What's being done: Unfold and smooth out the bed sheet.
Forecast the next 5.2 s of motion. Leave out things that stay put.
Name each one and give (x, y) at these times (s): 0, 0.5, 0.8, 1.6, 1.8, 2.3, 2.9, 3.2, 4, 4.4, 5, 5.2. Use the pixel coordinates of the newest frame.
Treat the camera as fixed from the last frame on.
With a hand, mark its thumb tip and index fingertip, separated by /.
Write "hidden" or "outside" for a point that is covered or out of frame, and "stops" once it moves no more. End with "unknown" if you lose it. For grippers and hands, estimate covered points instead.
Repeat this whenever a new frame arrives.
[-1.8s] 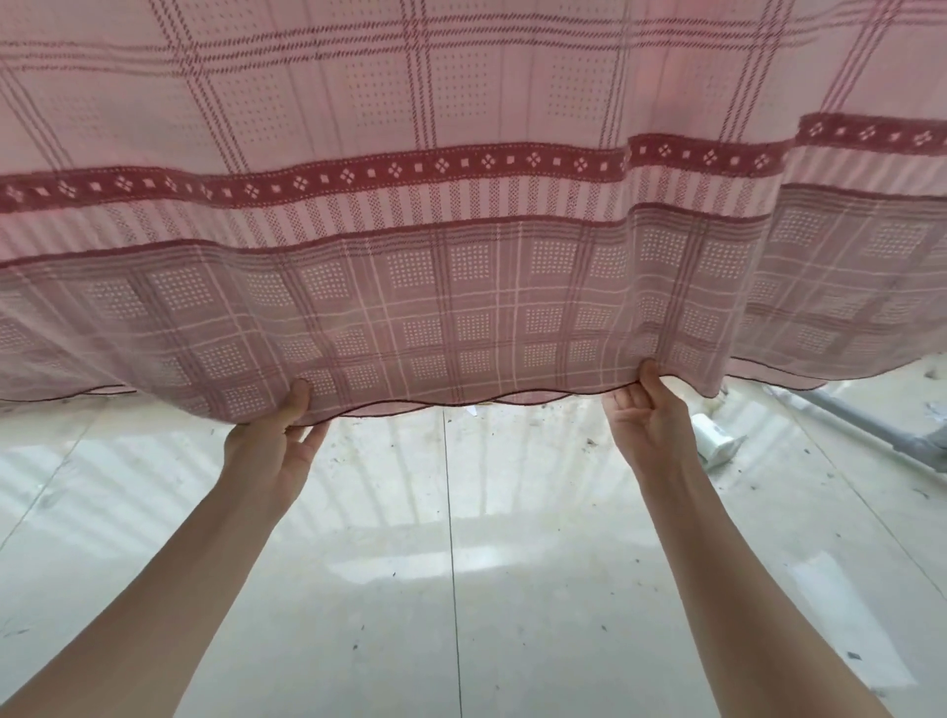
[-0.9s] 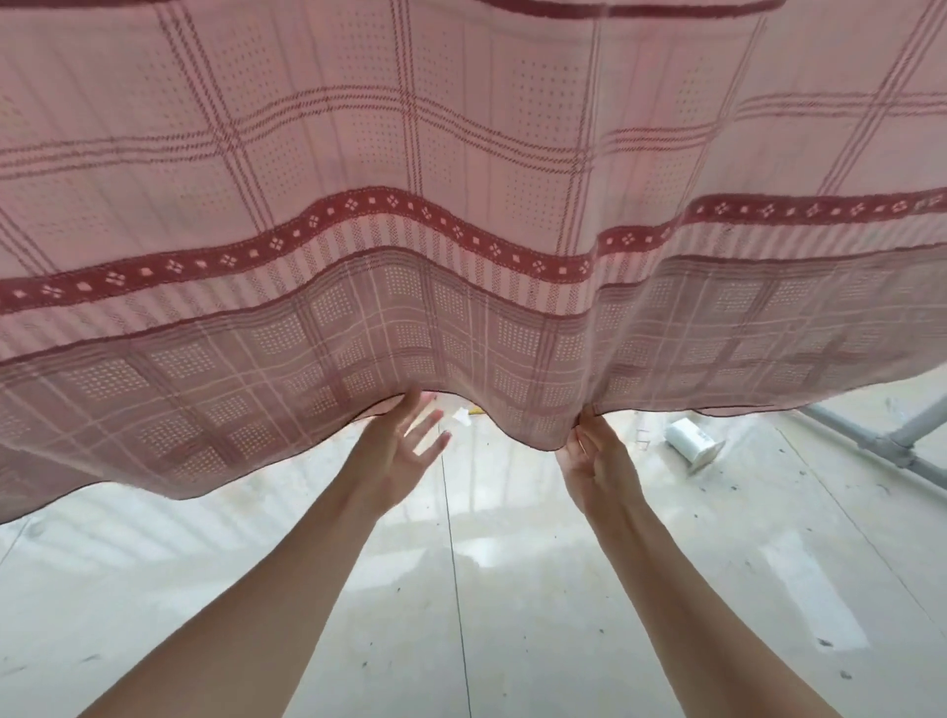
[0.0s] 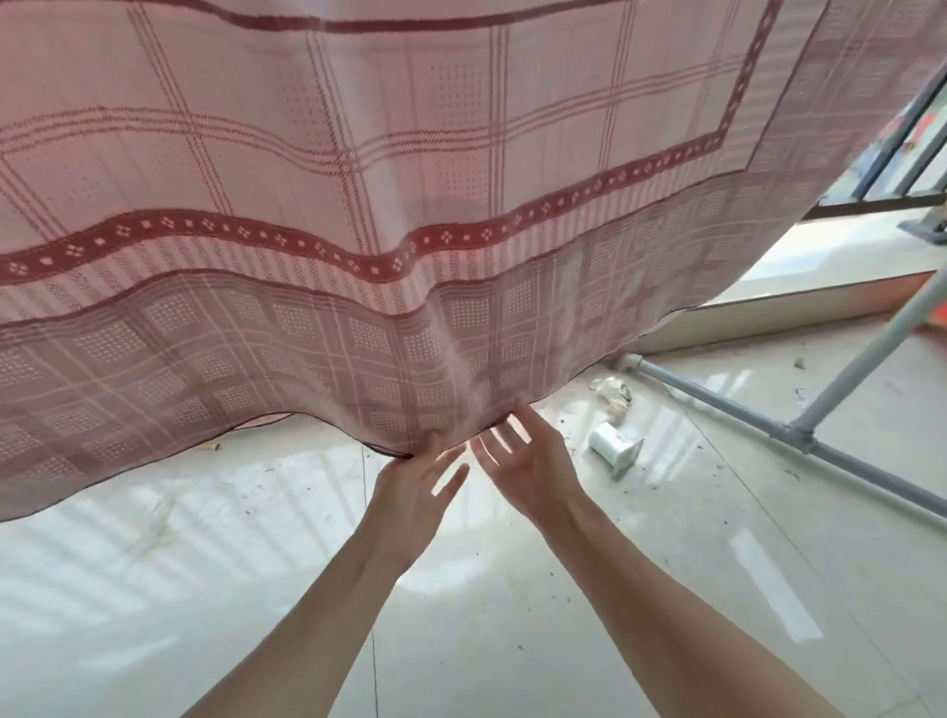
pink patterned bed sheet: (414, 215) (546, 198) (622, 187) (563, 207) (554, 216) (573, 206) (671, 206) (682, 200) (708, 186) (699, 199) (671, 211) (669, 213)
left hand: (441, 432)/(455, 423) (417, 424)/(424, 421) (482, 421)/(498, 409) (450, 406)/(453, 401) (437, 397)/(443, 390) (636, 382)/(593, 394) (687, 378)/(689, 374) (690, 377)/(687, 383) (696, 364)/(692, 354) (675, 361)/(675, 355) (662, 364)/(658, 363) (664, 367)/(658, 364)
right hand: (497, 406)/(490, 405) (690, 339)/(670, 337) (737, 349)/(737, 337) (735, 366)/(736, 363) (724, 367)/(726, 364) (708, 387)/(715, 387) (841, 336)/(802, 315) (825, 344)/(783, 345) (865, 351)/(860, 340) (888, 346)/(850, 352) (870, 354)/(868, 343) (849, 342)/(810, 334)

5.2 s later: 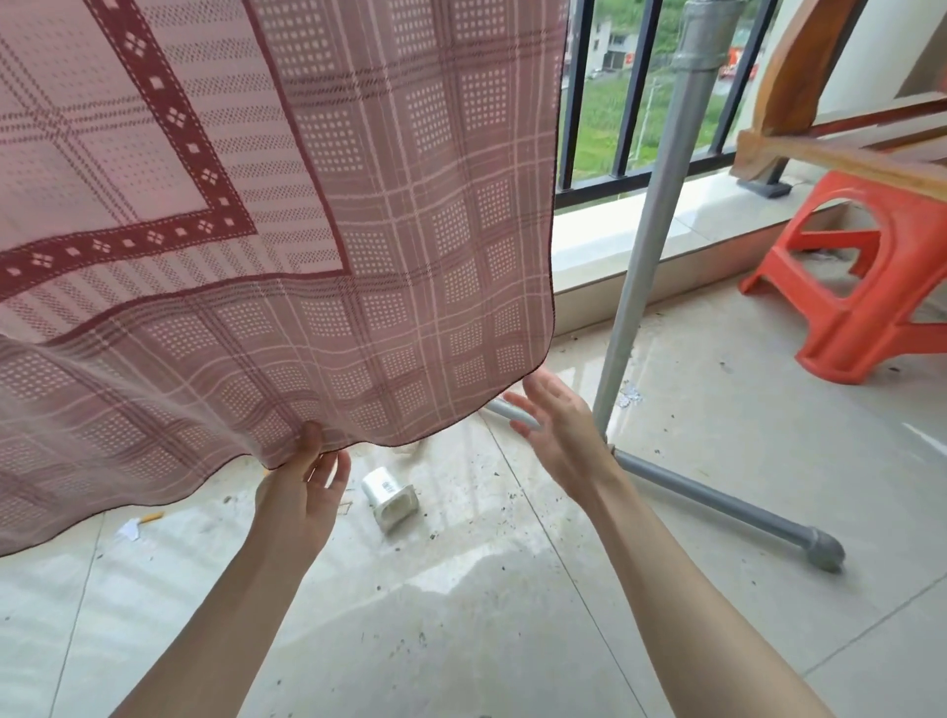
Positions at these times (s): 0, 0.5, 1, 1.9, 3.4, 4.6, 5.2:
pink patterned bed sheet: (281, 237) (276, 234) (305, 238) (244, 243) (287, 241) hidden hidden
left hand: (323, 426)/(314, 425) (306, 429)/(299, 429) (341, 420)/(331, 412) (312, 442)/(311, 437) (317, 428)/(323, 440) unknown
right hand: (522, 367)/(507, 355) (513, 376)/(509, 373) (564, 386)/(561, 388) (509, 308)/(507, 315) (550, 355)/(543, 379) unknown

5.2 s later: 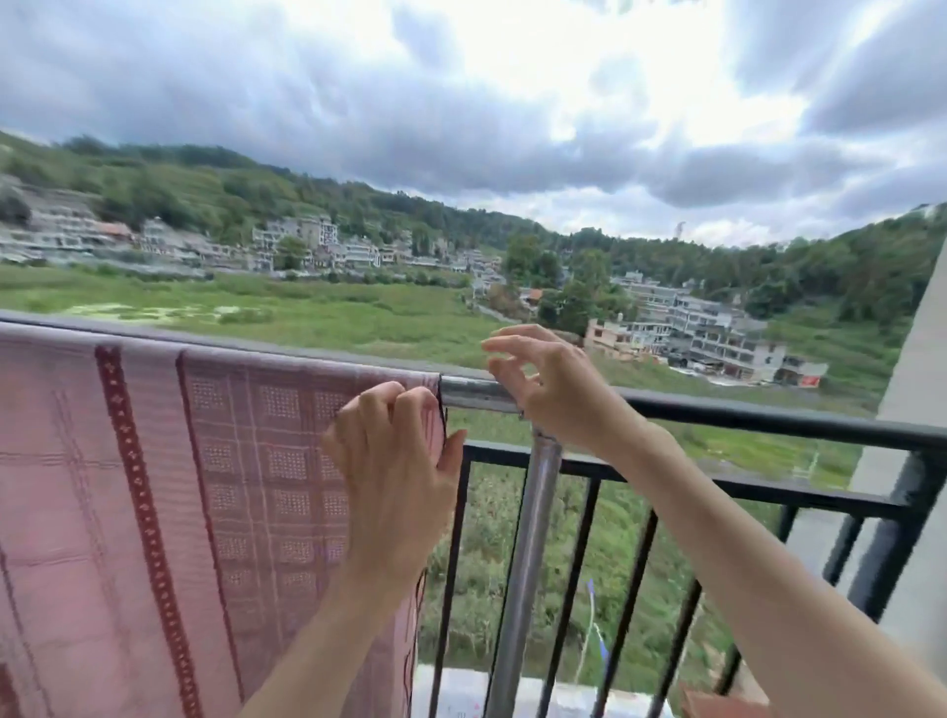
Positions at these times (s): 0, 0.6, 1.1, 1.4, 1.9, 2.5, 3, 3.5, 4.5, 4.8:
pink patterned bed sheet: (207, 526) (42, 582) (17, 589) (41, 590) (94, 583) (147, 592) (150, 597) (87, 477) stops
left hand: (456, 436)/(423, 401) (424, 394)/(439, 391) (457, 361)/(461, 365) (498, 372)/(516, 376) (572, 385)/(593, 389) (597, 412)/(609, 414) (595, 444)/(619, 446) (492, 502)/(453, 443) unknown
right hand: (480, 362)/(470, 343) (428, 365)/(411, 378) (427, 368)/(421, 369) (474, 359)/(466, 365) (538, 360)/(531, 361) (560, 401)/(547, 394) (575, 401)/(559, 400) (583, 437)/(551, 378) unknown

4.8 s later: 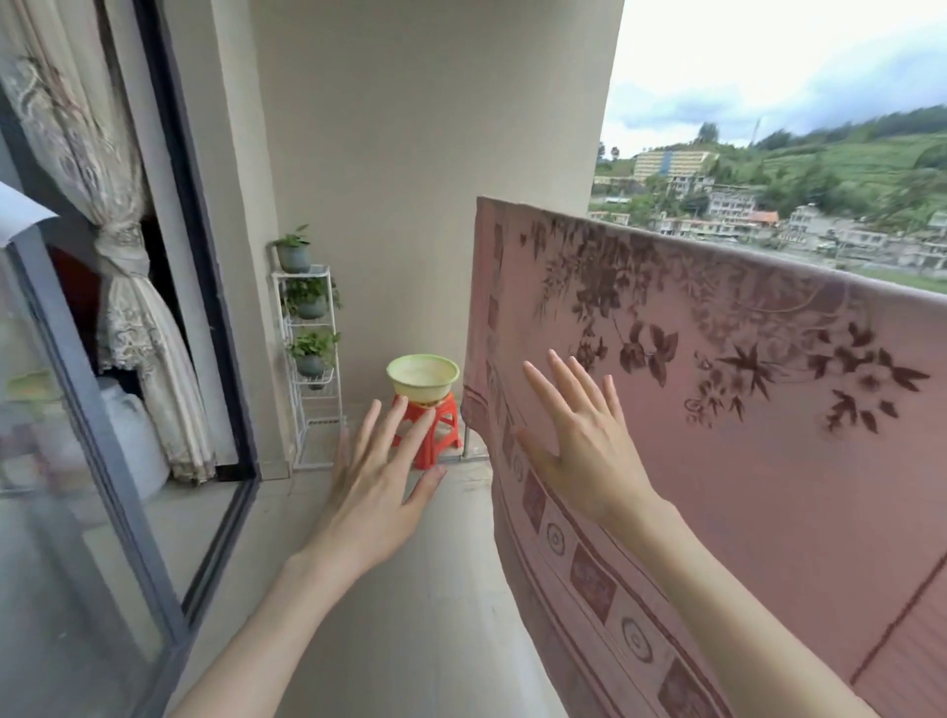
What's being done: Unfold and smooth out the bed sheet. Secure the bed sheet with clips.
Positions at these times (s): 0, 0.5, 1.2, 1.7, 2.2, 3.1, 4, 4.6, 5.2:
pink patterned bed sheet: (710, 444) (710, 444) (710, 444) (710, 444) (486, 219) (473, 214) outside stops
left hand: (442, 467)/(429, 395) (393, 280)/(391, 258) (396, 230)/(405, 217) (435, 207)/(441, 203) (477, 186)/(485, 185) (470, 189)/(473, 187) (440, 287)/(462, 279) (480, 418)/(519, 436) outside
right hand: (517, 421)/(525, 358) (430, 260)/(440, 232) (426, 219)/(437, 201) (456, 198)/(463, 185) (480, 186)/(490, 188) (475, 200)/(485, 189) (424, 297)/(441, 298) (435, 414)/(451, 444) unknown

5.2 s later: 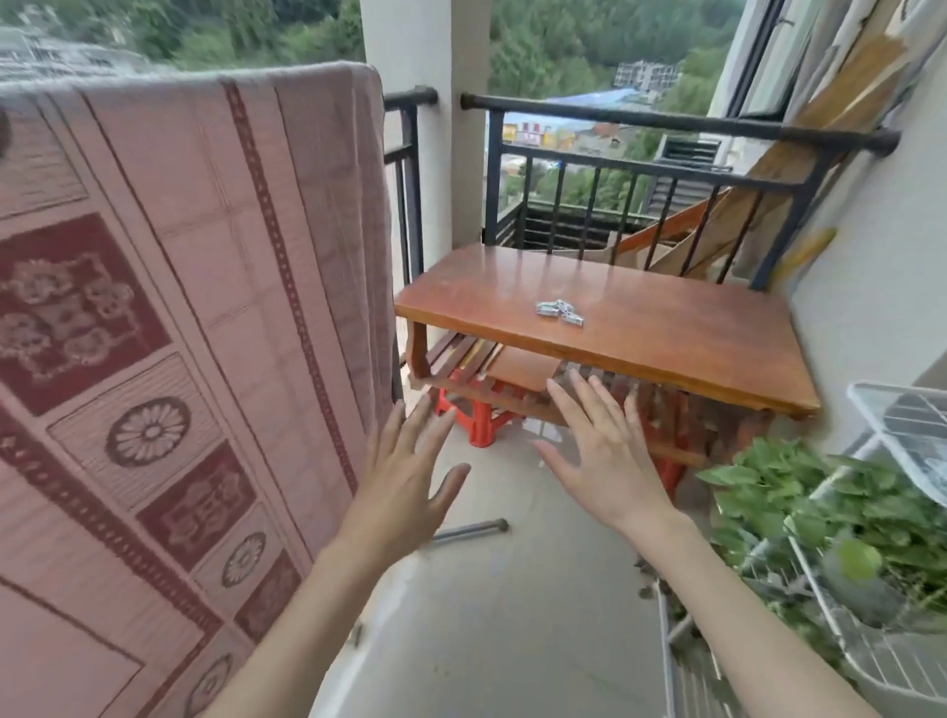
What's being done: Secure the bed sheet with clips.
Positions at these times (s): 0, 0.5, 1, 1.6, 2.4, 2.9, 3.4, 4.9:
pink patterned bed sheet: (178, 378) (178, 378) (178, 378) (178, 378) (178, 378) (178, 378) (389, 201) (394, 209)
white plastic clip: (547, 311) (547, 311) (547, 311) (549, 315) (472, 272) (409, 250) (371, 177) (370, 199)
white plastic clip: (573, 318) (573, 318) (573, 318) (569, 320) (492, 278) (424, 250) (385, 197) (382, 217)
left hand: (468, 462)/(451, 399) (509, 307)/(498, 295) (536, 306)/(531, 293) (544, 325)/(547, 313) (477, 269)/(471, 279) (413, 248)/(409, 252) (393, 224)/(397, 216) (388, 228)/(384, 223)
right hand: (535, 435)/(549, 372) (547, 298)/(554, 270) (575, 292)/(580, 281) (568, 316)/(568, 314) (486, 277)/(482, 277) (415, 247)/(418, 257) (378, 178)/(382, 194) (379, 191)/(378, 223)

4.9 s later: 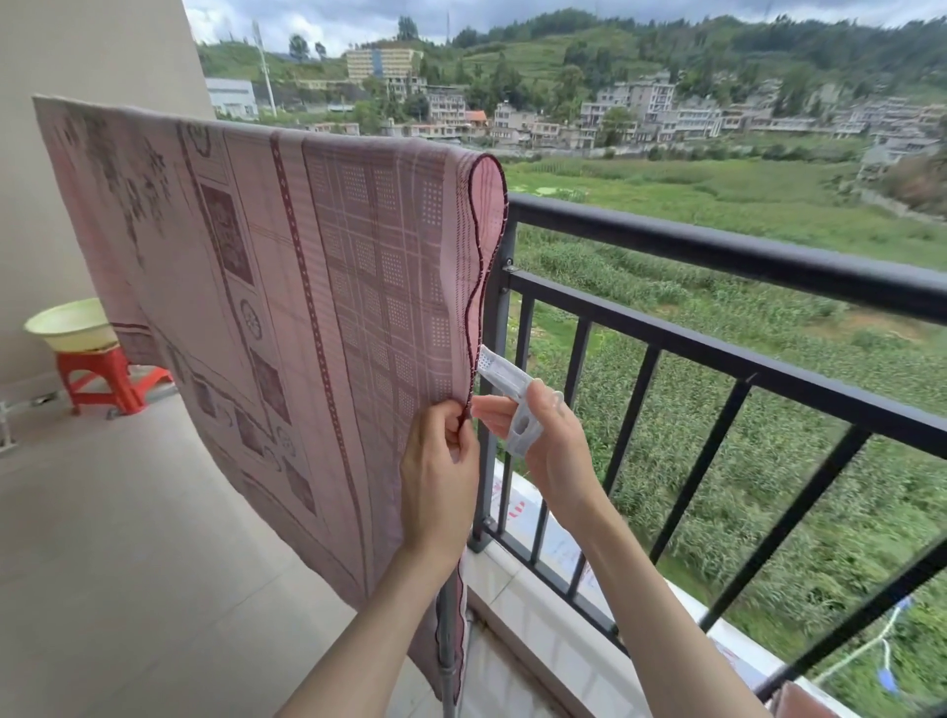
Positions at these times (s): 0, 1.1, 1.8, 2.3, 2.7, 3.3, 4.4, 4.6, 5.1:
pink patterned bed sheet: (296, 340) (294, 338) (342, 380) (351, 413) (354, 420) (357, 421) (369, 453) stops
white plastic clip: (507, 378) (489, 385) (489, 385) hidden hidden hidden hidden hidden hidden
white plastic clip: (525, 426) (543, 425) (471, 585) (506, 573) (471, 628) (474, 641) (472, 645) (469, 638) (461, 658)
left hand: (465, 424)/(463, 412) (477, 445)/(470, 421) (448, 588)/(433, 585) (416, 627)/(420, 619) (433, 628)/(436, 629) (445, 605)/(440, 601) (457, 612)/(458, 613) (452, 615)/(456, 612) (463, 662)/(462, 648)
right hand: (526, 384)/(485, 413) (492, 437)/(520, 365) (459, 582)/(457, 570) (501, 575)/(494, 574) (462, 628)/(457, 626) (450, 635)/(452, 629) (475, 660)/(482, 640) (472, 652)/(477, 632) (471, 669)/(504, 640)

